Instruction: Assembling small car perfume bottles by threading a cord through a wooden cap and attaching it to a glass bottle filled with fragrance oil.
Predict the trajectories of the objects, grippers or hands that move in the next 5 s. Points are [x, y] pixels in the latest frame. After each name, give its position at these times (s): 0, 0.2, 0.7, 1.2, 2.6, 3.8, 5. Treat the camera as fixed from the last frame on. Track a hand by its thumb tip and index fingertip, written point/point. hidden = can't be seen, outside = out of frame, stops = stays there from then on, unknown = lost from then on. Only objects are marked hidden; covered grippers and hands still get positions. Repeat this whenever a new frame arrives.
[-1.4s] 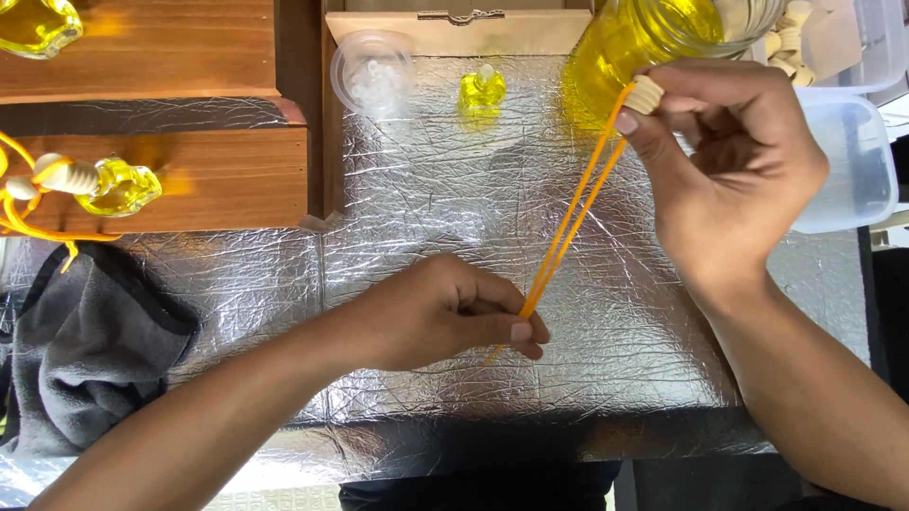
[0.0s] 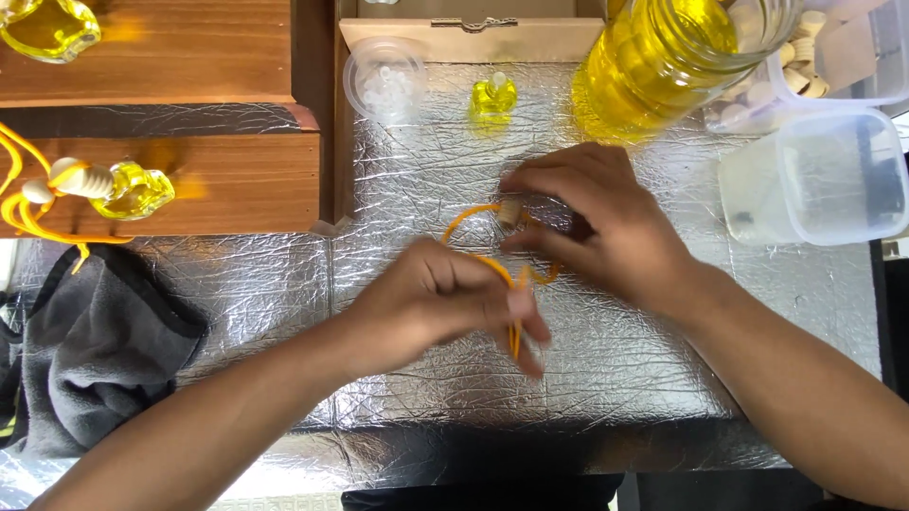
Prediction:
orange cord: [490, 264] [471, 225] [472, 233] [535, 233] [506, 248] [486, 240] [513, 252]
small wooden bead: hidden hidden hidden hidden hidden [419, 228] [489, 236]
left hand: [529, 306]/[541, 336] [499, 236]/[522, 269] [505, 247]/[513, 303] [505, 263]/[510, 237] [494, 247]/[499, 223] [418, 242]/[463, 188] [481, 242]/[497, 227]
right hand: [511, 243]/[513, 189] [540, 254]/[521, 235] [514, 275]/[515, 248] [522, 269]/[542, 234] [513, 277]/[512, 251] [522, 255]/[528, 254] [523, 269]/[527, 265]

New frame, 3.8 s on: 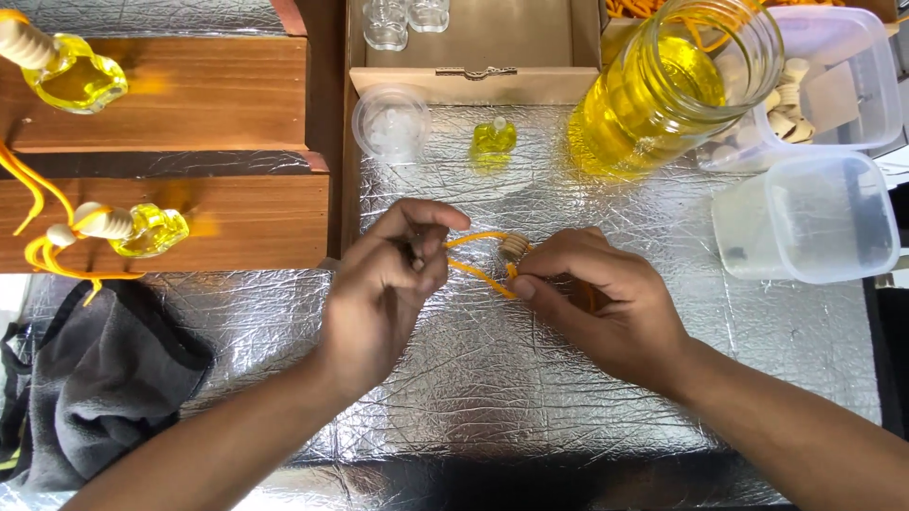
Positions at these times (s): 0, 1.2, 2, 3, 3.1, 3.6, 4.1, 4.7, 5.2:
orange cord: [483, 275] [508, 288] [505, 293] [485, 232] [484, 232] [524, 317] [518, 324] [523, 321] [510, 312]
small wooden bead: [418, 264] [486, 272] [498, 284] [511, 293] [509, 294] hidden hidden hidden hidden
left hand: [417, 278]/[461, 226] [478, 278]/[493, 264] [490, 277]/[507, 269] [505, 300]/[503, 278] [503, 299]/[501, 282] [501, 297]/[495, 248] [494, 294]/[475, 284] [512, 304]/[520, 285] [502, 292]/[511, 270]
right hand: [518, 291]/[523, 290] [519, 305]/[522, 301] [513, 309]/[518, 310] [515, 302]/[524, 295] [510, 307]/[517, 292] [524, 291]/[517, 270] [518, 305]/[507, 272] [535, 291]/[528, 278] [536, 285]/[521, 250]

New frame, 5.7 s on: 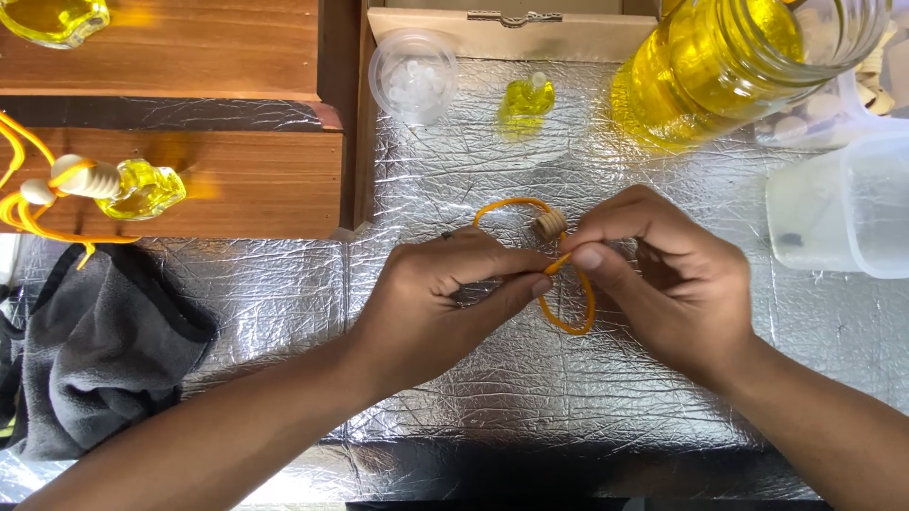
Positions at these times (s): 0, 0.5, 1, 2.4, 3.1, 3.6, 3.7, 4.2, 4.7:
ribbed wooden cap: [550, 226] [550, 226] [550, 226] hidden hidden hidden hidden [549, 285] [546, 276]
orange cord: [557, 267] [552, 261] [561, 271] [562, 230] [579, 232] [594, 241] [603, 219] [622, 202] [630, 201]
left hand: [545, 286]/[555, 269] [537, 283]/[546, 264] [552, 291]/[564, 267] [544, 286]/[555, 260] [549, 291]/[561, 262] [554, 295]/[569, 269] [550, 293]/[563, 272] [559, 310]/[565, 278] [547, 298]/[573, 224]
right hand: [582, 255]/[575, 241] [574, 268]/[576, 242] [579, 262]/[572, 249] [563, 263]/[549, 236] [558, 284]/[552, 259] [608, 233]/[601, 217] [596, 241]/[584, 224] [597, 243]/[582, 231] [605, 235]/[590, 225]

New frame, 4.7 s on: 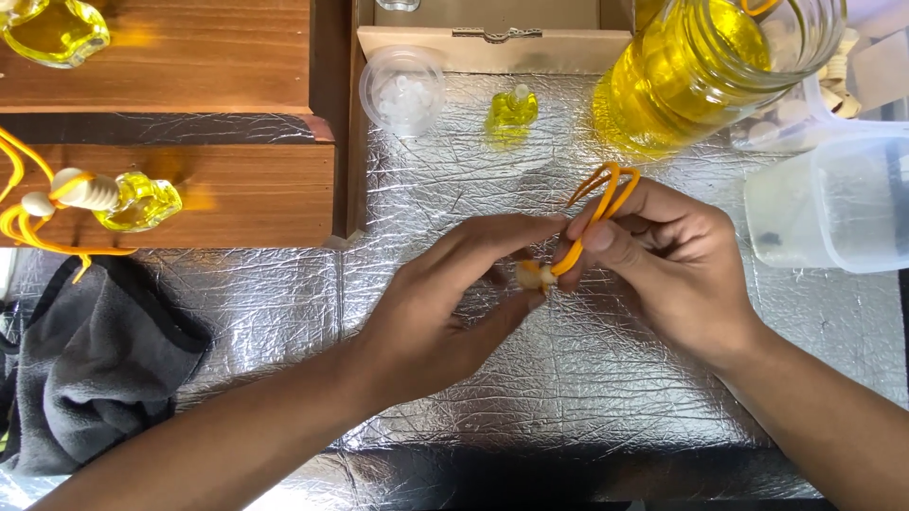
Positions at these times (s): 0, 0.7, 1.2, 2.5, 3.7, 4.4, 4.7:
ribbed wooden cap: [530, 277] [537, 285] [536, 275] [530, 316] [533, 275] [533, 285] [534, 285]
orange cord: [606, 203] [616, 191] [656, 190] [597, 215] [577, 205] [574, 226] [571, 221]
small wooden bead: [548, 275] [551, 267] [570, 250] hidden [553, 259] hidden hidden
left hand: [532, 298]/[552, 226] [553, 321]/[544, 283] [542, 295]/[533, 285] [551, 294]/[548, 309] [535, 300]/[527, 244] [542, 310]/[542, 230] [540, 307]/[544, 223]
right hand: [585, 236]/[571, 227] [589, 228]/[574, 218] [620, 215]/[612, 220] [568, 248]/[572, 243] [556, 242]/[573, 263] [558, 255]/[552, 262] [558, 258]/[552, 260]

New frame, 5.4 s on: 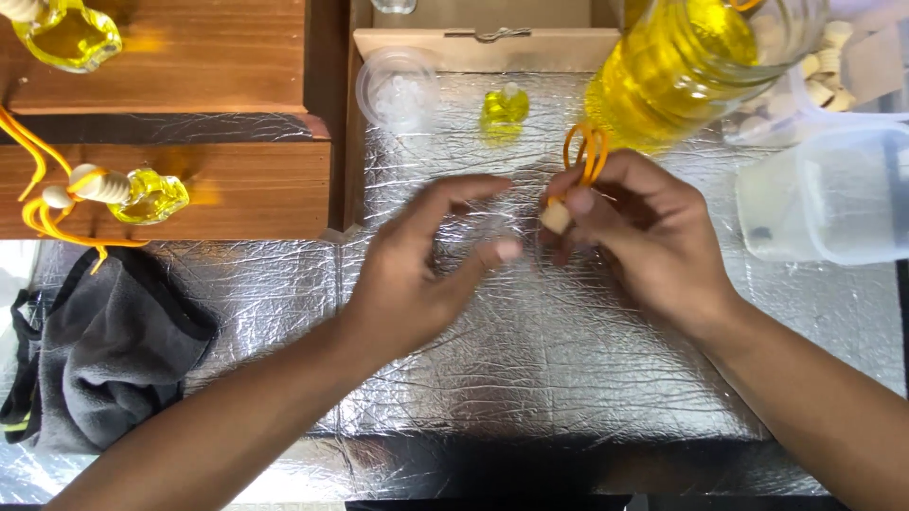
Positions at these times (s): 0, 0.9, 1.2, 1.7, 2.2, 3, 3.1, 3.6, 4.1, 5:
ribbed wooden cap: [555, 216] [577, 185] [597, 157] [589, 166] [576, 188] [560, 201] [561, 200] [571, 185] [566, 192] [576, 191]
orange cord: [588, 153] [616, 139] [634, 115] [596, 115] [599, 122] [583, 141] [587, 142] [593, 132] [595, 141] [621, 139]
small wooden bead: hidden [598, 159] [618, 134] [602, 140] [595, 170] [570, 181] [576, 182] [583, 165] [579, 174] [601, 177]
small glass bottle of yellow oil: [504, 108] [512, 107] [533, 177] [540, 195] [548, 230] [545, 230] [546, 230] [557, 218] [546, 220] [548, 222]
left hand: [513, 256]/[508, 190] [524, 132]/[518, 63] [541, 190]/[549, 166] [545, 227]/[554, 214] [560, 254]/[564, 246] [554, 253]/[560, 242] [552, 251]/[563, 237] [542, 230]/[569, 212] [550, 251]/[550, 209] [528, 208]/[537, 208]
right hand: [572, 208]/[562, 199] [592, 172]/[582, 166] [606, 169]/[603, 149] [609, 173]/[582, 146] [596, 199]/[575, 170] [572, 211]/[555, 180] [572, 209]/[557, 179] [583, 197]/[566, 164] [579, 206]/[566, 174] [586, 198]/[570, 165]

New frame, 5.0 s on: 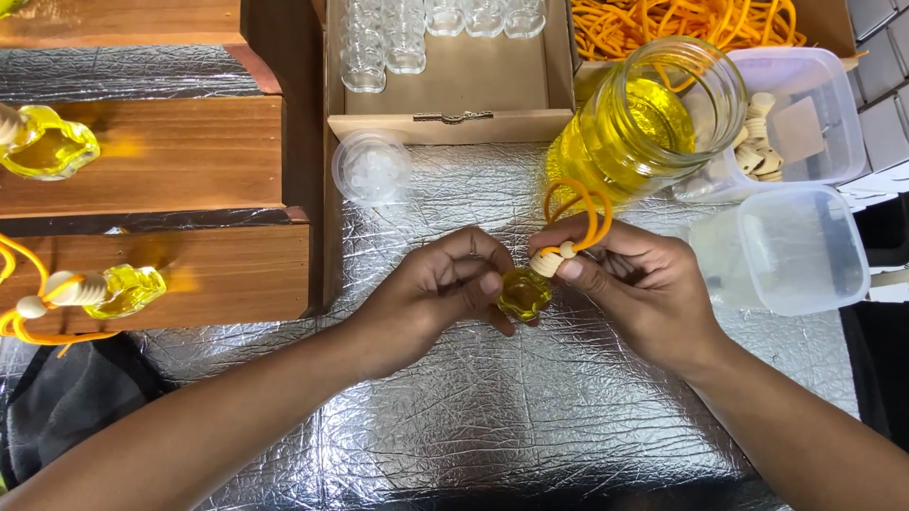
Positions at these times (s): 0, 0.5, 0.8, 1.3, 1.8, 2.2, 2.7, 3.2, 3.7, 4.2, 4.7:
ribbed wooden cap: [547, 263] [534, 269] [544, 252] [542, 259] [547, 258] [541, 263] [542, 266] [540, 269] [536, 277] [537, 272] [550, 281]
orange cord: [584, 216] [573, 224] [579, 210] [576, 213] [587, 218] [571, 215] [571, 214] [565, 214] [563, 221] [563, 228] [573, 230]
small wooden bead: [568, 250] [550, 253] [562, 234] [562, 243] [566, 239] [558, 245] [559, 249] [557, 250] [554, 261] [547, 253] [567, 261]
small glass bottle of yellow oil: [523, 294] [512, 293] [520, 280] [521, 288] [521, 285] [517, 290] [523, 296] [525, 299] [521, 303] [520, 300] [529, 314]
left hand: [504, 285]/[512, 281] [521, 329]/[497, 282] [507, 307]/[510, 238] [514, 316]/[518, 278] [510, 317]/[508, 275] [510, 310]/[505, 250] [509, 306]/[515, 278] [515, 318]/[532, 279] [523, 331]/[513, 290] [525, 326]/[496, 268] [506, 314]/[483, 268]
right hand: [556, 269]/[539, 238] [548, 281]/[537, 246] [556, 267]/[549, 230] [556, 268]/[540, 236] [559, 269]/[547, 232] [554, 273]/[537, 239] [556, 276]/[535, 244] [556, 276]/[535, 250] [551, 285]/[531, 254] [544, 287]/[522, 255] [559, 292]/[525, 277]

